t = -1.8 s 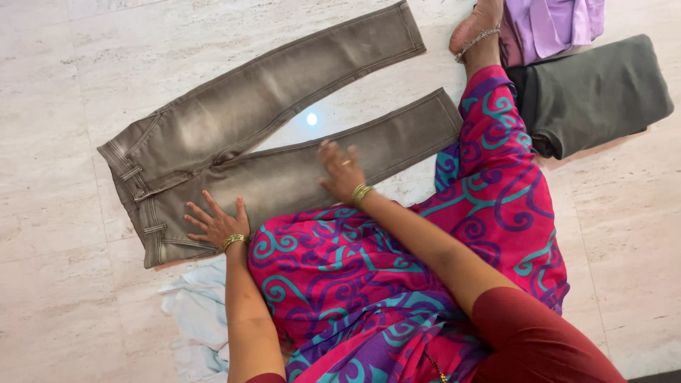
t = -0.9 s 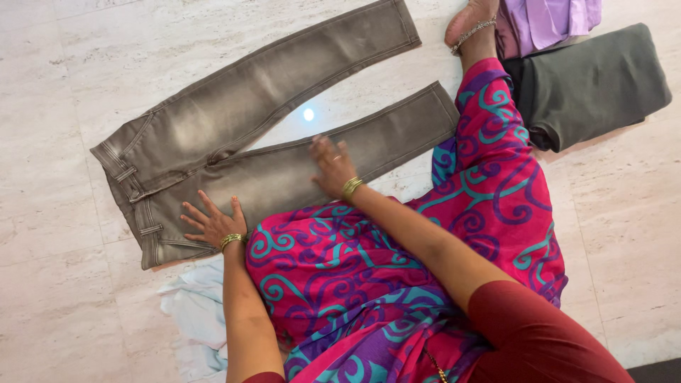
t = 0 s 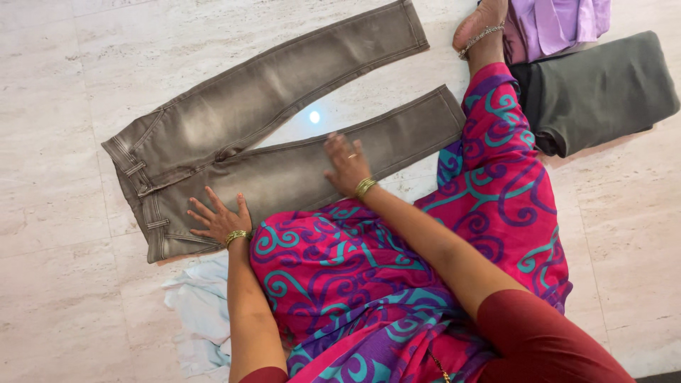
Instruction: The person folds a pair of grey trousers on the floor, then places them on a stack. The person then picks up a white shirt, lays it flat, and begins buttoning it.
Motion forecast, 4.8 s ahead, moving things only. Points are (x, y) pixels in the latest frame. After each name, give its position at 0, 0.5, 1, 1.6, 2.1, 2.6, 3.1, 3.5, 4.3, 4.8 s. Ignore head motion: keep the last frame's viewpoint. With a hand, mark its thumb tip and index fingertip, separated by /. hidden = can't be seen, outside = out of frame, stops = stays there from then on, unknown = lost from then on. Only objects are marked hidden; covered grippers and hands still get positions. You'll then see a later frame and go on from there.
left hand: (241, 195)/(205, 187) (241, 195)/(204, 187) (270, 174)/(243, 148) (187, 216)/(153, 217) (271, 193)/(245, 165) (217, 207)/(184, 194) (193, 215)/(159, 217) (218, 259)/(196, 241) (178, 234)/(169, 228) (149, 220)/(145, 218)
right hand: (327, 174)/(329, 143) (388, 127)/(397, 99) (333, 159)/(335, 132) (322, 166)/(323, 138) (296, 184)/(294, 154) (352, 149)/(355, 118) (421, 113)/(443, 85) (435, 161)/(442, 110) (438, 112)/(432, 108) (447, 70)/(442, 67)

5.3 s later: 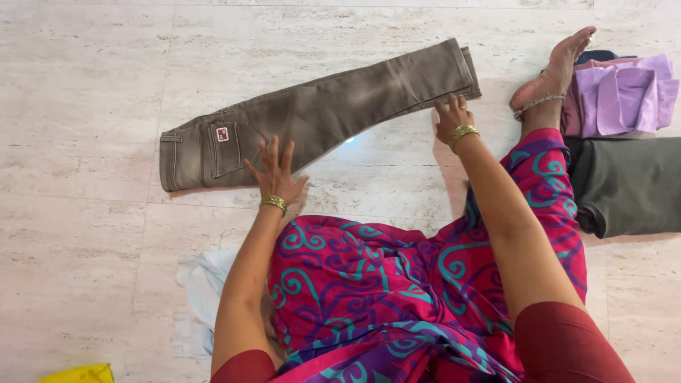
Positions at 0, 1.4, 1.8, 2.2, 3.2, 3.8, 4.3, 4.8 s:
grey denim trousers: (313, 117) (322, 171) (322, 169) (322, 173) (324, 172) (325, 174) (318, 179) (317, 179)
left hand: (304, 175)/(287, 142) (272, 223)/(232, 209) (274, 225)/(237, 209) (277, 219)/(238, 207) (276, 217)/(237, 205) (278, 235)/(251, 206) (304, 158)/(300, 148) (293, 168)/(287, 162)
right hand: (437, 126)/(436, 101) (476, 145)/(493, 137) (466, 146)/(485, 139) (468, 133)/(478, 133) (489, 156)/(506, 153) (488, 170)/(507, 154) (481, 161)/(480, 138) (481, 156)/(484, 146)

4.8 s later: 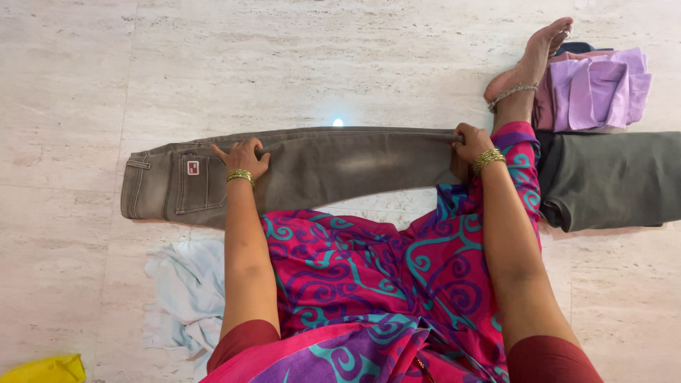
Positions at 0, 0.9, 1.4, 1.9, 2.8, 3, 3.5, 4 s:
left hand: (268, 157)/(262, 151) (265, 138)/(261, 134) (303, 143)/(282, 119) (333, 151)/(316, 124) (228, 156)/(212, 139) (217, 147)/(215, 141) (214, 139)/(200, 128) (249, 170)/(219, 153)
right hand: (454, 143)/(457, 133) (466, 145)/(482, 122) (473, 146)/(486, 128) (426, 137)/(433, 116) (419, 145)/(432, 123) stops

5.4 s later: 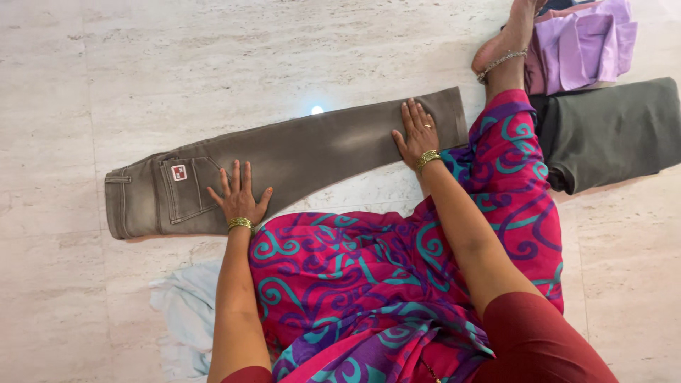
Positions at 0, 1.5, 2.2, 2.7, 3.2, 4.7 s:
right hand: (395, 132)/(405, 104) (399, 124)/(417, 96) (427, 135)/(443, 111) (443, 110)/(456, 109) (458, 103)/(467, 97) (295, 164)/(296, 136)

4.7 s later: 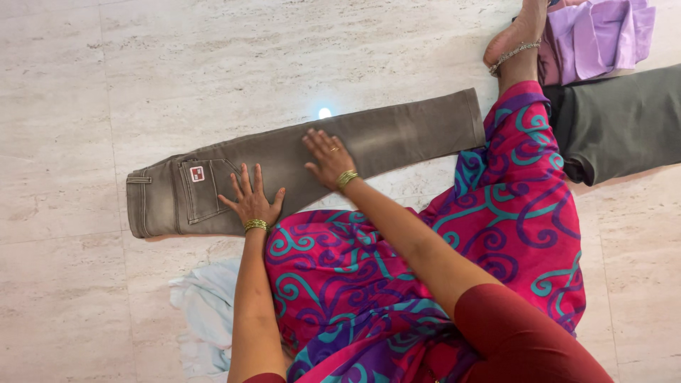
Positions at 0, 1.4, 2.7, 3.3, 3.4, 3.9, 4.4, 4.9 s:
grey denim trousers: (300, 166) (300, 166) (300, 166) (307, 153) (307, 153) (316, 156) (314, 161) (302, 167)
left hand: (284, 190)/(256, 164) (199, 178)/(165, 165) (281, 180)/(249, 175) (335, 196)/(323, 165) (335, 195)/(323, 165) (348, 197)/(336, 167) (442, 188)/(434, 152) (439, 200)/(433, 169)
right hand: (305, 165)/(305, 138) (325, 158)/(324, 132) (452, 126)/(480, 99) (456, 108)/(472, 103) (456, 107)/(463, 104) (471, 107)/(483, 95) (461, 114)/(472, 92) (392, 148)/(398, 115)

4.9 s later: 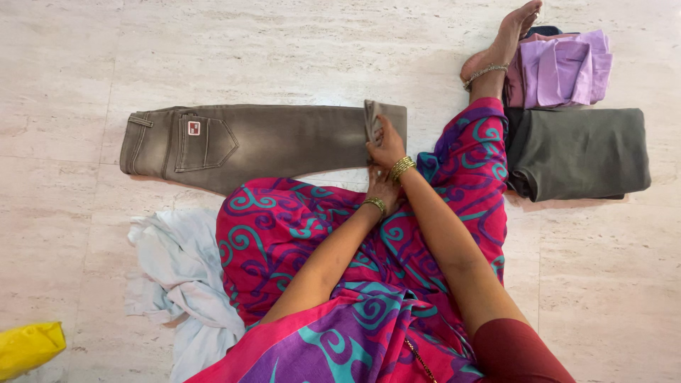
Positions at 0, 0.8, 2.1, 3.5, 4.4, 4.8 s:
left hand: (404, 202)/(404, 172) (367, 153)/(364, 129) (374, 176)/(369, 149) stops
right hand: (369, 144)/(379, 114) (379, 141)/(371, 118) (393, 159)/(411, 137) (358, 155)/(369, 133) (400, 141)/(410, 120) (376, 163)/(378, 138)

